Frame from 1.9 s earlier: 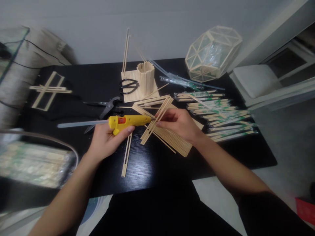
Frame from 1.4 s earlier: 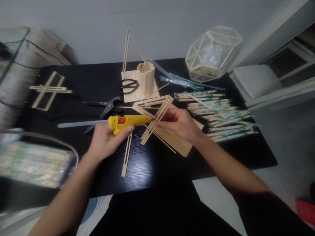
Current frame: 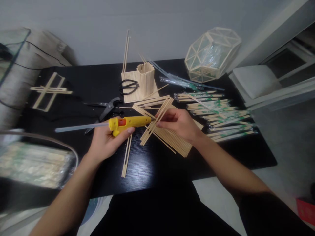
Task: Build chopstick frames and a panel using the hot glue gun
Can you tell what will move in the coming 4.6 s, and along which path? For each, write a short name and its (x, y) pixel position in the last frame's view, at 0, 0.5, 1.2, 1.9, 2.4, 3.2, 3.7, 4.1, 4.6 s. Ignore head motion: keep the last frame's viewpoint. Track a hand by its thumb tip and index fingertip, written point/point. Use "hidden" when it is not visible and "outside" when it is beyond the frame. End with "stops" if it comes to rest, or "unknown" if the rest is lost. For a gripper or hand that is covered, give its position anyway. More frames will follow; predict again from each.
crossed chopstick frame: (156, 121) (155, 120) (155, 120) (155, 120) (156, 116) (155, 114) stops
right hand: (154, 127)/(155, 117) (155, 126)/(155, 118) (155, 125)/(155, 118) (155, 126)/(156, 118) (159, 114)/(157, 113) (158, 121)/(157, 111) (157, 124)/(156, 112) stops

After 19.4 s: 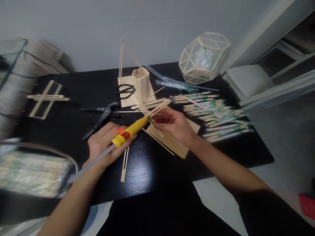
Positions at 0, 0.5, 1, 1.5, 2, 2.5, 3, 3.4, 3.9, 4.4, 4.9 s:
yellow hot glue gun: (129, 132) (123, 129) (124, 129) (128, 131) (128, 132) (130, 132) (131, 134) (131, 134) (131, 134) (130, 132) (128, 132)
left hand: (133, 136)/(130, 134) (129, 132)/(125, 132) (128, 132)/(125, 129) (133, 134)/(129, 133) stops

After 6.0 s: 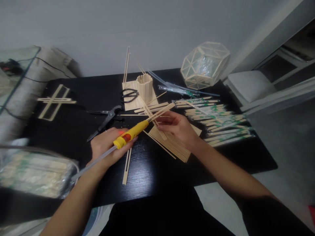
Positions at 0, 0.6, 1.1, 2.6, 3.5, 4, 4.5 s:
yellow hot glue gun: (130, 134) (129, 133) (125, 130) stops
left hand: (135, 138)/(132, 135) (134, 136)/(131, 134) (130, 135)/(124, 138) stops

